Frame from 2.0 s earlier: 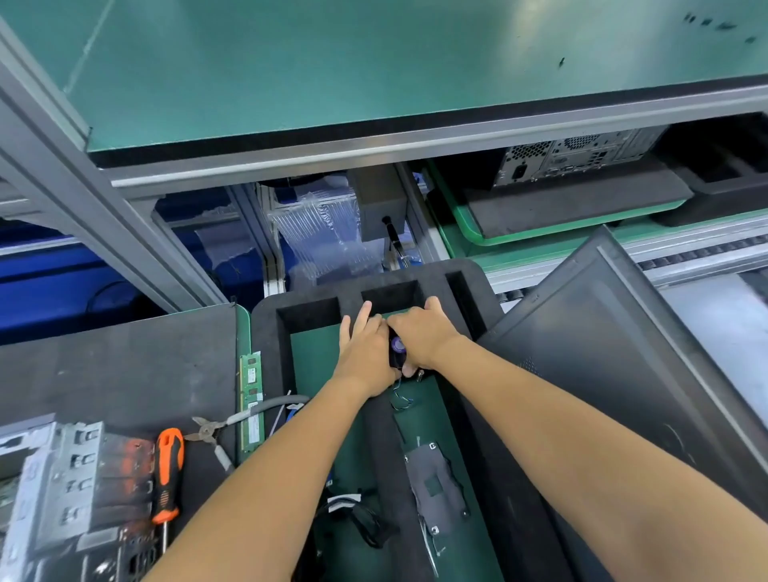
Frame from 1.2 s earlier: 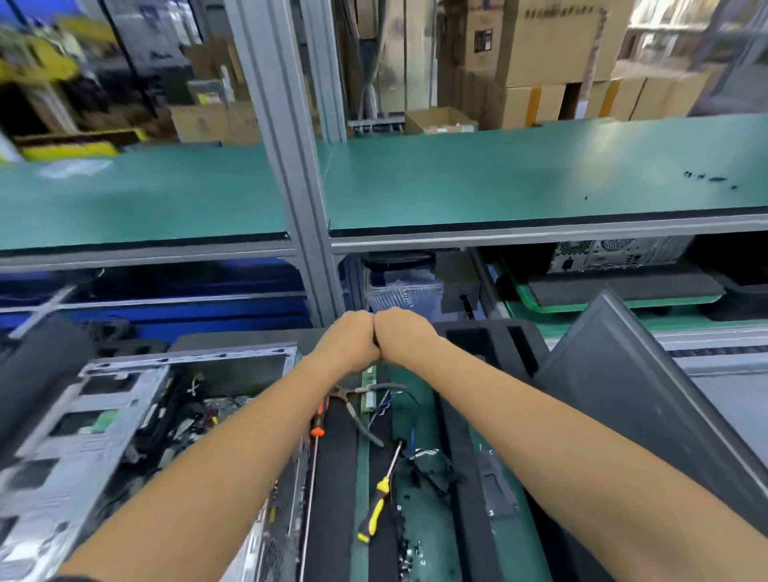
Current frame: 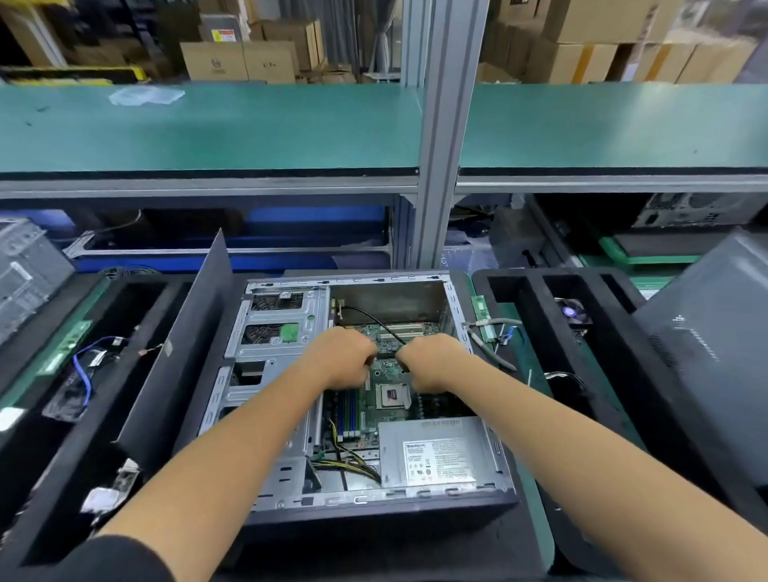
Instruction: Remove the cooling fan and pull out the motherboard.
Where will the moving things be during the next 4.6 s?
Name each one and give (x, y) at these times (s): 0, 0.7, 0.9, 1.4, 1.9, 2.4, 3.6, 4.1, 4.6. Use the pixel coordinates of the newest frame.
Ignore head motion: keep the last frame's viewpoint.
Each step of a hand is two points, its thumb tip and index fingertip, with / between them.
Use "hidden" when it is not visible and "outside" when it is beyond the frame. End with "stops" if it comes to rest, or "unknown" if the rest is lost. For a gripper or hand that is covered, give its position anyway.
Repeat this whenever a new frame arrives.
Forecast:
left hand: (361, 361)/(360, 363) (353, 371)/(347, 370) (351, 373)/(344, 372) (352, 372)/(347, 370) (359, 371)/(351, 367) (358, 373)/(352, 366) (354, 371)/(347, 368) (352, 370)/(346, 369) (365, 373)/(365, 376)
right hand: (413, 371)/(412, 365) (405, 407)/(407, 389) (404, 393)/(414, 388) (397, 410)/(388, 372) (393, 404)/(392, 381) (384, 414)/(388, 373) (408, 383)/(405, 379) (410, 369)/(402, 368) (409, 372)/(400, 372)

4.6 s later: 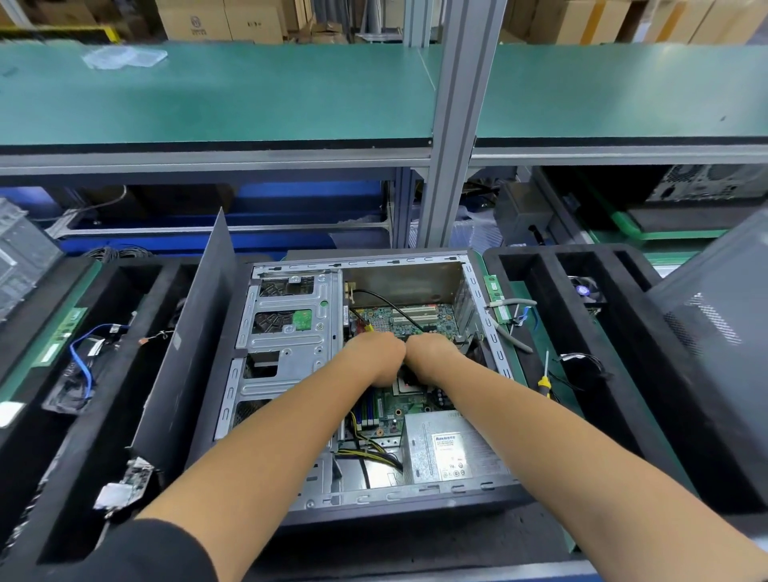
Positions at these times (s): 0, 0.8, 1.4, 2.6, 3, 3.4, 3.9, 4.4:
square CPU chip: (409, 384) (409, 384) (409, 384) (405, 382) (410, 358) (428, 316) (515, 306) hidden
left hand: (383, 361)/(383, 364) (395, 353)/(393, 349) (382, 340)/(383, 346) (386, 344)/(385, 350) (395, 353)/(397, 350) (398, 309)/(428, 306) (517, 318)/(513, 297) (562, 311)/(566, 310)
right hand: (426, 357)/(416, 358) (419, 352)/(411, 362) (421, 376)/(417, 365) (416, 387)/(418, 366) (417, 370)/(421, 354) (439, 324)/(444, 309) (515, 319)/(519, 303) (566, 315)/(581, 325)

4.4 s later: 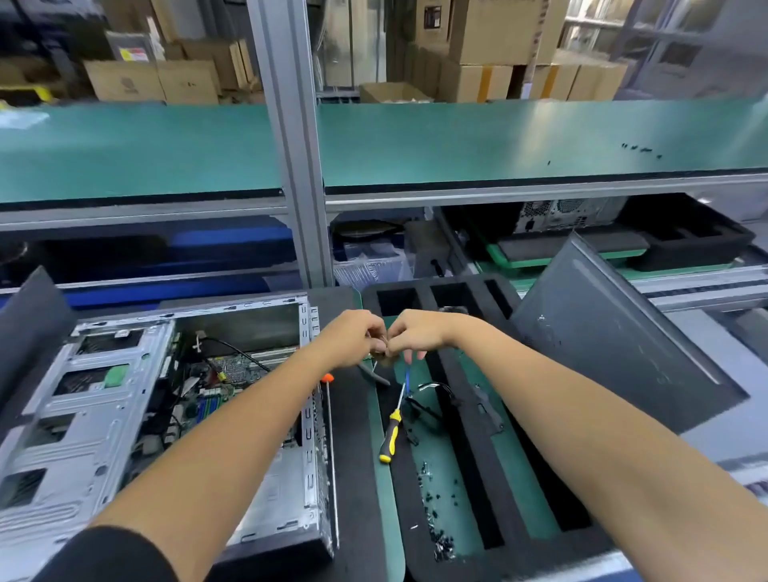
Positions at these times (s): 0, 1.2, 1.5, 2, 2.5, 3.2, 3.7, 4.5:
left hand: (383, 345)/(383, 343) (379, 354)/(382, 358) (375, 360)/(376, 363) (346, 294)/(347, 296) (227, 340)/(222, 347) (208, 403)/(213, 402) (216, 406)/(205, 408) (202, 381)/(210, 386)
right hand: (381, 349)/(394, 357) (403, 364)/(408, 361) (399, 369)/(404, 371) (366, 292)/(357, 297) (252, 335)/(251, 342) (250, 397)/(246, 396) (266, 398)/(261, 391) (196, 467)/(222, 420)

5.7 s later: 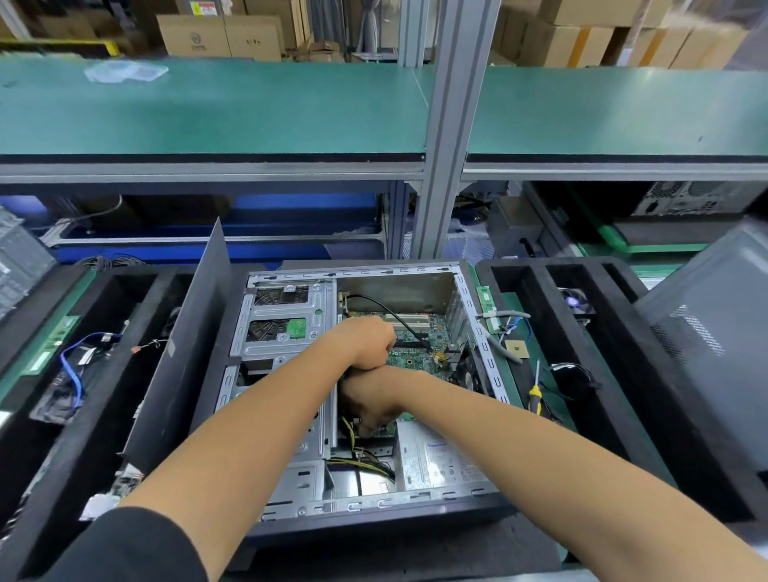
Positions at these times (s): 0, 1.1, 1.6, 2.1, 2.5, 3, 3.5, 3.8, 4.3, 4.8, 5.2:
left hand: (376, 345)/(379, 353) (387, 348)/(389, 353) (454, 372)/(442, 342) (458, 367)/(453, 348) (444, 374)/(437, 348) (439, 371)/(430, 338) (433, 393)/(409, 383) (408, 408)/(405, 405) (414, 350)/(404, 350) (414, 345)/(410, 338) (442, 371)/(433, 352)
right hand: (360, 431)/(362, 406) (416, 363)/(423, 368) (434, 308)/(429, 311) (433, 311)/(435, 315) (422, 299)/(426, 305) (421, 302)/(426, 307) (421, 301)/(431, 308) (420, 305)/(430, 308) (428, 330)/(451, 327) (430, 313)/(442, 314) (429, 315)/(422, 312)

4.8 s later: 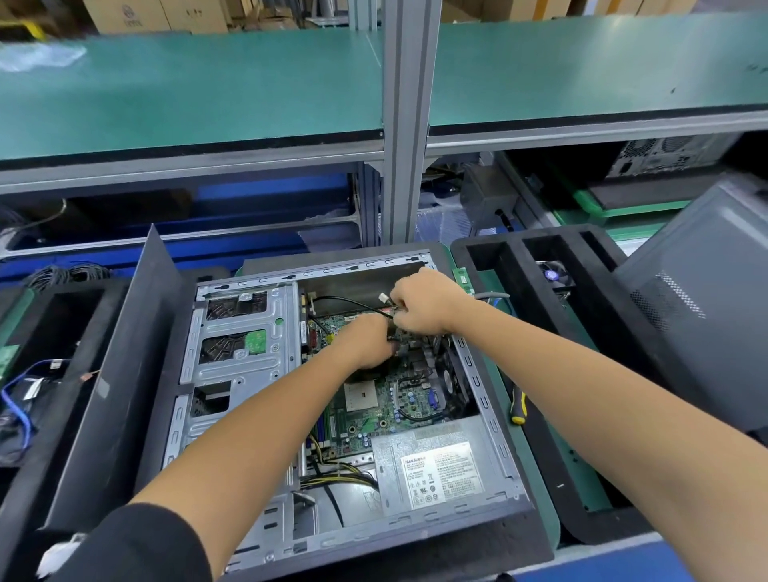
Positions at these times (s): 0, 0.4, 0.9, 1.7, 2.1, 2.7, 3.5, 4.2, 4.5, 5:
thin black cable: (355, 302) (357, 303) (358, 302) (358, 306) (355, 305) (355, 306) (338, 302) (360, 306) stops
left hand: (389, 343)/(385, 335) (421, 368)/(410, 347) (424, 369)/(418, 332) (411, 373)/(398, 344) (400, 398)/(386, 390) (404, 342)/(406, 342) (394, 334)/(400, 333) (417, 374)/(405, 340) (409, 365)/(400, 347) (414, 360)/(401, 341)
right hand: (402, 310)/(415, 309) (401, 311)/(395, 307) (401, 310)/(396, 309) (403, 313)/(395, 312) (402, 310)/(396, 311) (393, 328)/(411, 318) (411, 318)/(422, 322) (404, 317)/(423, 321) (409, 317)/(425, 323) (413, 318)/(427, 321)

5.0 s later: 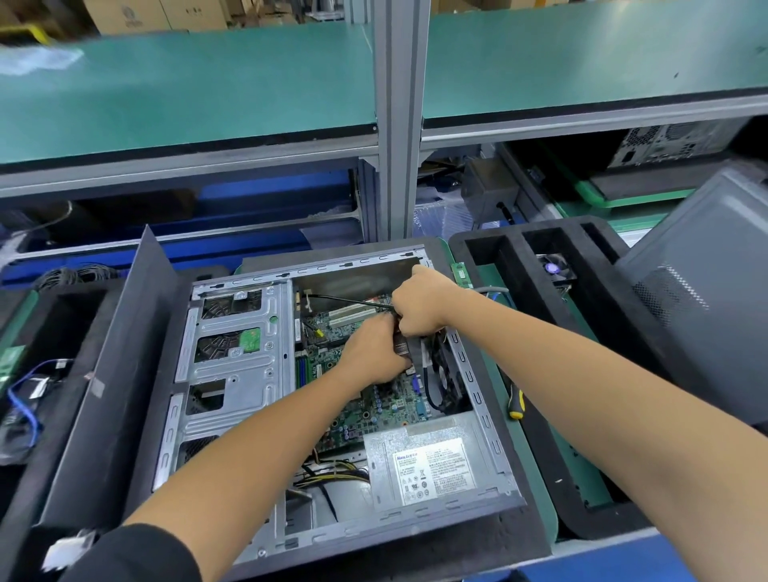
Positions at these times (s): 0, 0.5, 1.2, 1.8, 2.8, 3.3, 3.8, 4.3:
green motherboard: (370, 391) (370, 391) (370, 391) (370, 391) (365, 384) (402, 384) (410, 377) (419, 374)
thin black cable: (353, 301) (349, 298) (350, 283) hidden hidden hidden hidden hidden
left hand: (409, 356)/(396, 336) (398, 350)/(387, 328) (384, 351)/(377, 320) (387, 342)/(381, 303) (406, 337)/(411, 294) (410, 320)/(411, 277) (430, 324)/(433, 297) (368, 295)/(372, 304)
right hand: (408, 313)/(421, 316) (404, 317)/(414, 314) (407, 296)/(401, 294) (398, 317)/(385, 291) (416, 272)/(432, 285) (381, 288)/(386, 304) (407, 303)/(410, 312) (418, 293)/(434, 283)

